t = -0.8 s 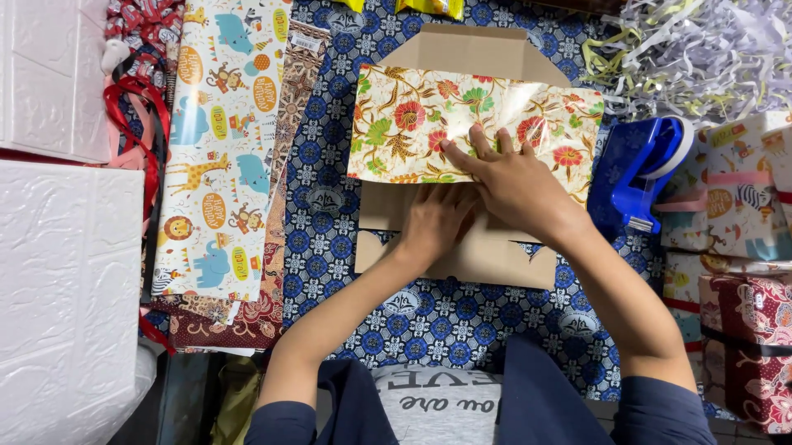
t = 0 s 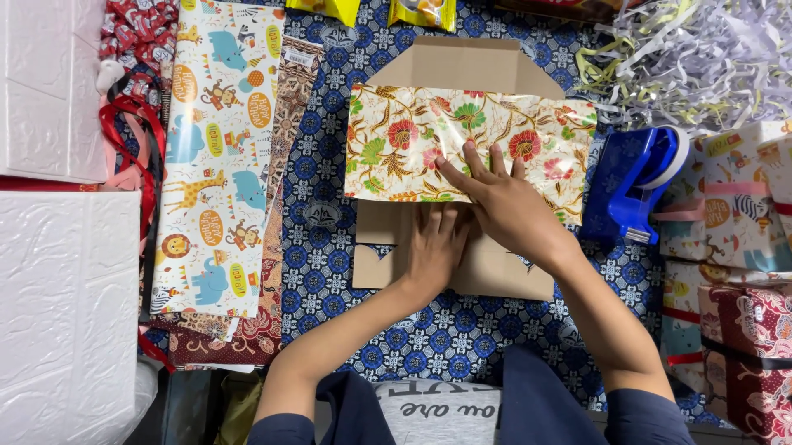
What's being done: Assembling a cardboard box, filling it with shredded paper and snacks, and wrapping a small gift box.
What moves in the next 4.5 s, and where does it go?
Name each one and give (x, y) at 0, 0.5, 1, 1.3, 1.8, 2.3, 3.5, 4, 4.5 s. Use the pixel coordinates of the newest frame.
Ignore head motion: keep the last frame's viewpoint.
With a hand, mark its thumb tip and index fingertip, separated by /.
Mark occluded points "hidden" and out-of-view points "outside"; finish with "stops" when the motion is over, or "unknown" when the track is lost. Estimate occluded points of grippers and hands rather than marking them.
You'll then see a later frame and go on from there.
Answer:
left hand: (469, 225)/(472, 214) (430, 257)/(435, 251) (461, 189)/(475, 151) (441, 185)/(453, 150) (423, 168)/(457, 147) (421, 171)/(453, 148) (374, 161)/(369, 157) (364, 145)/(368, 121) (360, 103)/(357, 84)
right hand: (475, 207)/(439, 164) (466, 205)/(438, 168) (454, 198)/(447, 171) (440, 213)/(450, 165) (489, 178)/(478, 152) (548, 229)/(560, 160) (454, 175)/(440, 154) stops

